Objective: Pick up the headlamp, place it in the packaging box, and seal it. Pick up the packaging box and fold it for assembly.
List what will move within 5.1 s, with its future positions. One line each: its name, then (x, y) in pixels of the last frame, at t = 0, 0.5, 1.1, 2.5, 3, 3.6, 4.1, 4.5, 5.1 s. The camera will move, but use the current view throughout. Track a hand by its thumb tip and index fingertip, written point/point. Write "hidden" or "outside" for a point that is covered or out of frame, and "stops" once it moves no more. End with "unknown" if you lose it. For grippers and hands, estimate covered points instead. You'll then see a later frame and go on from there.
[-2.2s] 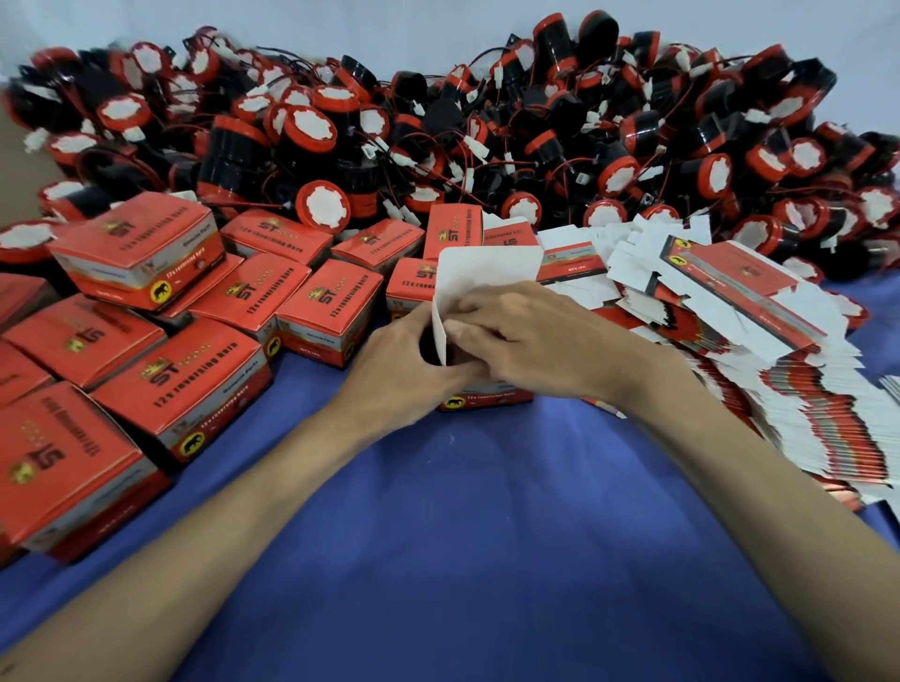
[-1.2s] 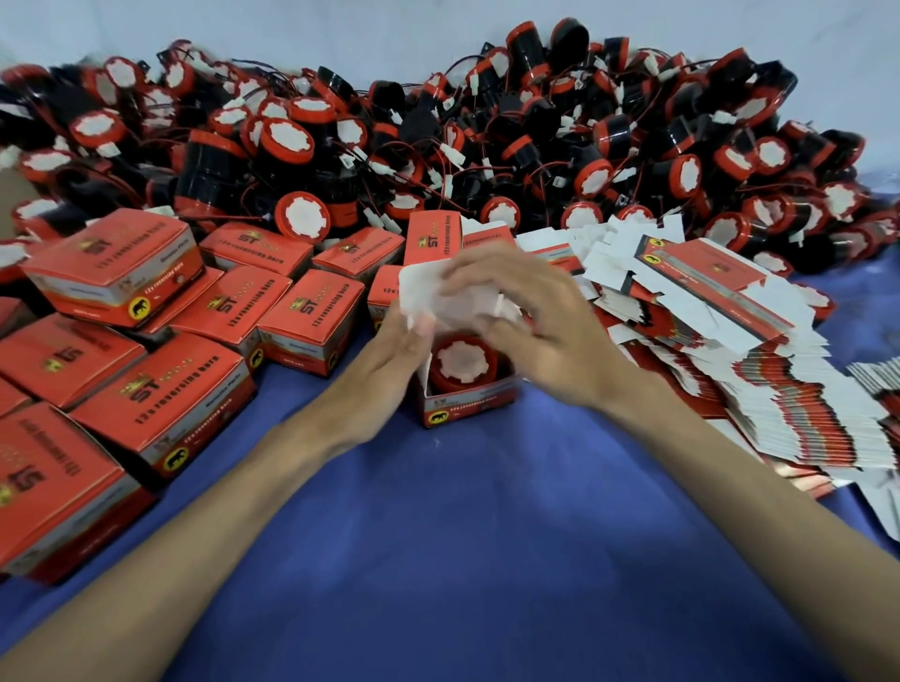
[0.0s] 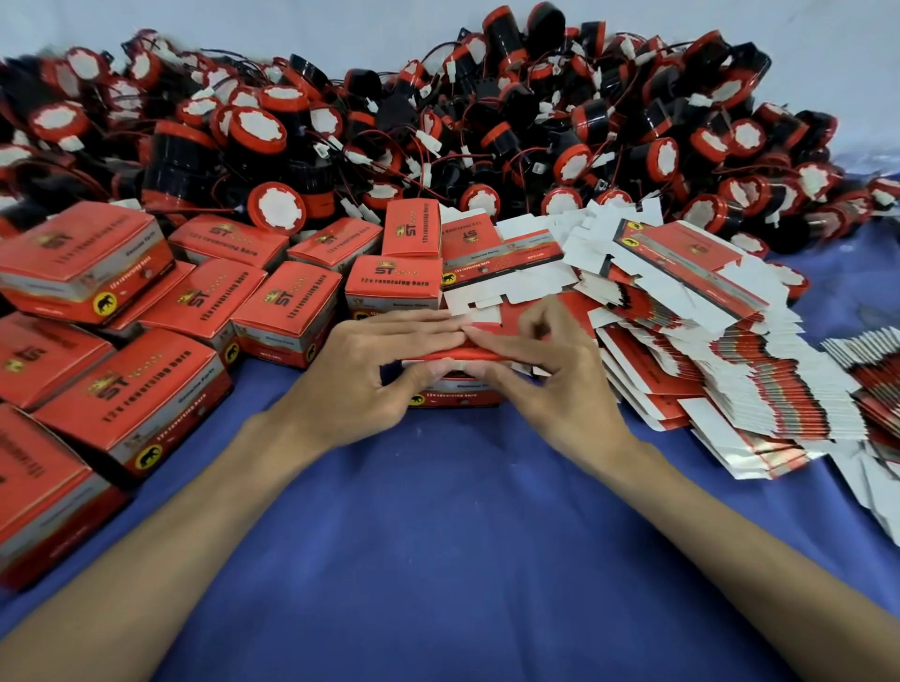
red packaging box: (456, 366) (452, 370) (462, 368) (461, 372) (447, 373) (460, 366) (334, 354) stops
red packaging box: (541, 309) (541, 309) (541, 309) (541, 309) (541, 309) (541, 309) (541, 327) (516, 348) (575, 371)
left hand: (449, 357)/(461, 321) (453, 368)/(462, 324) (459, 366)/(475, 318) (456, 365)/(487, 324) (464, 377)/(479, 323) (467, 371)/(478, 334) (410, 371)/(439, 335) (480, 400)/(494, 375) (529, 420)/(523, 343)
right hand: (476, 356)/(480, 312) (478, 367)/(470, 315) (497, 355)/(490, 301) (512, 349)/(499, 314) (493, 358)/(489, 345) (497, 358)/(492, 354) (512, 351)/(522, 337) (506, 368)/(522, 311) (713, 238)/(671, 235)

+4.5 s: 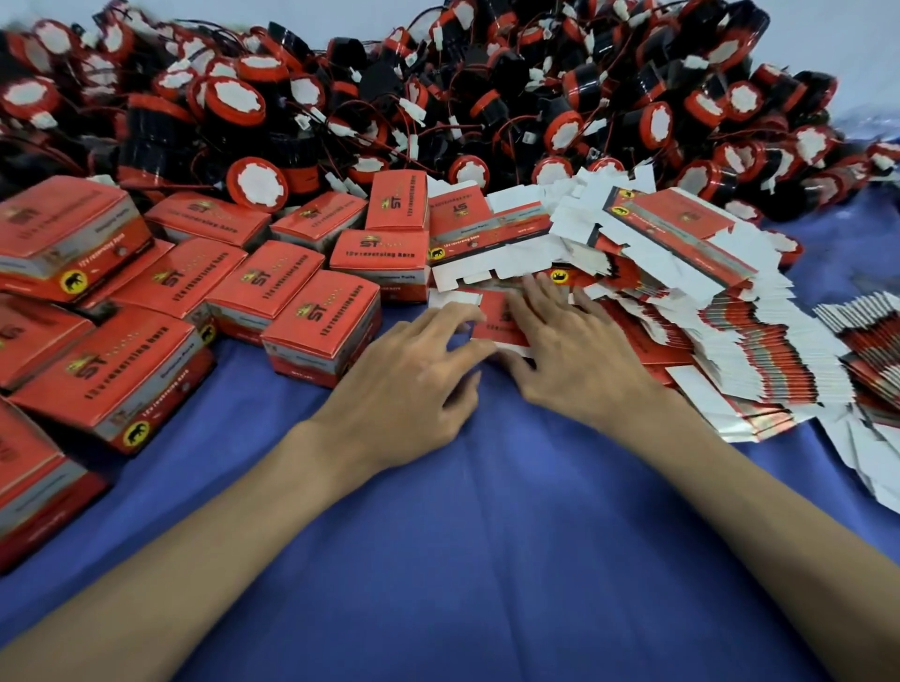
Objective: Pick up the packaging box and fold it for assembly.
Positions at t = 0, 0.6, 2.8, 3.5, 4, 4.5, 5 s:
red packaging box: (503, 318) (557, 334) (536, 305) (487, 332) (465, 328) (489, 353) (470, 321)
left hand: (468, 371)/(482, 347) (513, 386)/(508, 310) (427, 265)/(434, 249) (511, 396)/(439, 242) (453, 326)/(415, 235) (454, 336)/(490, 264) (440, 299)/(438, 255)
right hand: (495, 340)/(511, 283) (698, 194)/(655, 192) (513, 301)/(593, 244) (476, 387)/(533, 228) (455, 363)/(500, 199) (568, 269)/(470, 240) (552, 288)/(499, 243)

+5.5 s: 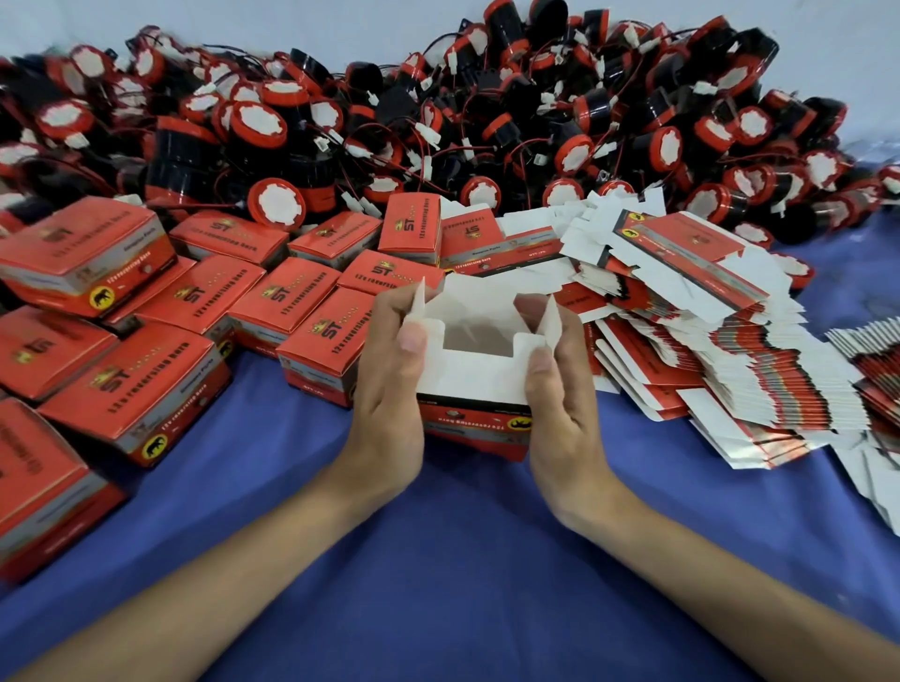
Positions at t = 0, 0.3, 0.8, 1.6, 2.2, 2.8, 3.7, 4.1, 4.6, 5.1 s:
red packaging box: (477, 368) (479, 368) (476, 365) (471, 377) (472, 385) (482, 385) (492, 378) (492, 372) (485, 353) (484, 341)
left hand: (424, 319)/(451, 296) (440, 331)/(430, 296) (434, 325)/(445, 281) (444, 337)/(458, 312) (454, 354)/(457, 334) (447, 350)/(469, 357) (485, 367)/(462, 373) (473, 374)/(467, 364) (472, 357)/(465, 354) (491, 350)/(465, 270)
right hand: (530, 345)/(507, 308) (526, 345)/(506, 310) (508, 351)/(524, 301) (490, 359)/(481, 316) (477, 370)/(475, 336) (467, 384)/(462, 328) (444, 415)/(467, 315) (447, 400)/(481, 289) (444, 393)/(487, 277) (478, 387)/(501, 290)

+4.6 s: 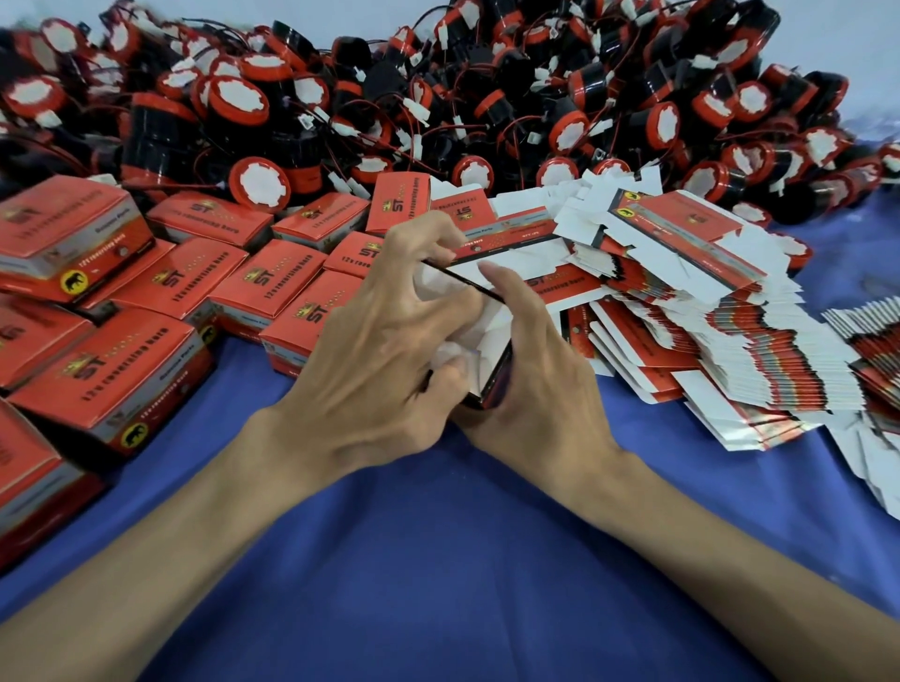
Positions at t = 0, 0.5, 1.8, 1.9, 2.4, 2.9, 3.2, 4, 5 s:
red packaging box: (474, 335) (474, 322) (485, 332) (486, 329) (485, 343) (472, 338) (480, 347) (493, 336) (467, 329)
left hand: (461, 339)/(454, 336) (481, 331)/(453, 248) (475, 340)/(461, 274) (471, 342)/(464, 274) (437, 337)/(448, 292) (494, 293)/(445, 270) (519, 243)/(472, 276) (472, 347)/(469, 281) (459, 316)/(431, 252)
right hand: (432, 376)/(476, 255) (468, 371)/(491, 269) (460, 356)/(492, 297) (465, 347)/(494, 298) (466, 378)/(460, 321) (457, 377)/(452, 306) (449, 385)/(447, 318) (463, 358)/(485, 293) (460, 145)/(468, 128)

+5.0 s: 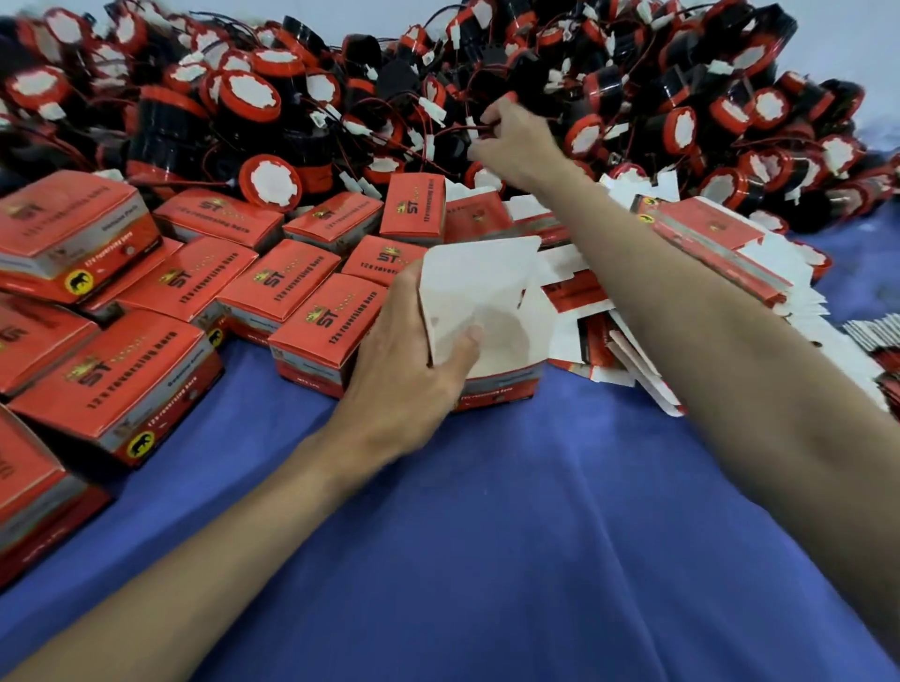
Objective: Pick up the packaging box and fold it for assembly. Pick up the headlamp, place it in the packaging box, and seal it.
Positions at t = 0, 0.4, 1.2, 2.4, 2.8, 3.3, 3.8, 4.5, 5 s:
red packaging box: (487, 337) (488, 332) (486, 378) (492, 342) (489, 350) (480, 353) (478, 350) (480, 368) (480, 365)
red and black headlamp: (485, 176) (465, 147) (462, 280) (454, 362) (459, 364) (447, 359) (462, 369) hidden hidden
left hand: (480, 325)/(449, 257) (472, 333)/(444, 262) (449, 319)/(457, 273) (478, 338)/(463, 277) (492, 346)/(466, 281) (495, 360)/(463, 272) (491, 400)/(477, 290) (485, 336)/(489, 292) (500, 360)/(492, 310)
right hand: (475, 147)/(482, 129) (451, 142)/(485, 93) (486, 312)/(390, 207) (577, 324)/(580, 279) (488, 311)/(473, 296) (457, 309)/(443, 299) (448, 337)/(446, 354) (483, 344)/(522, 274) (513, 360)/(497, 307)

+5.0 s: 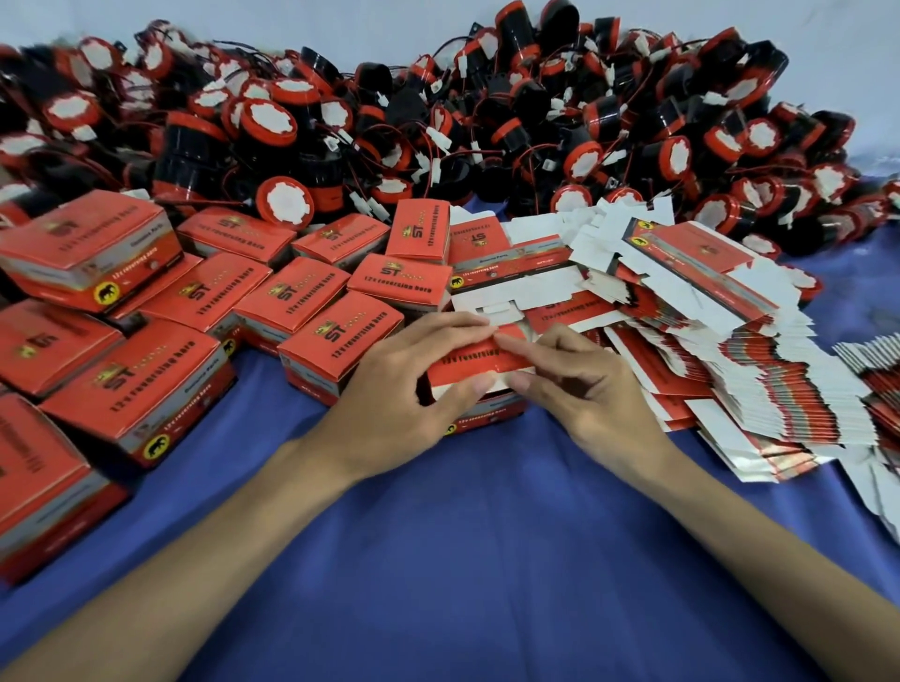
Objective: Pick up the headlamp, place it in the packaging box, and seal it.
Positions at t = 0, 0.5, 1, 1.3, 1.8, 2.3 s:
red packaging box: (478, 377) (484, 383) (496, 384) (492, 383) (494, 380) (489, 371)
left hand: (497, 372)/(491, 325) (484, 379)/(482, 330) (485, 393)/(501, 342) (484, 385)/(493, 336) (481, 391)/(489, 347) (480, 390)/(502, 348)
right hand: (510, 373)/(496, 322) (513, 361)/(512, 317) (511, 382)/(514, 350) (517, 369)/(517, 348) (513, 371)/(514, 356) (499, 378)/(508, 380)

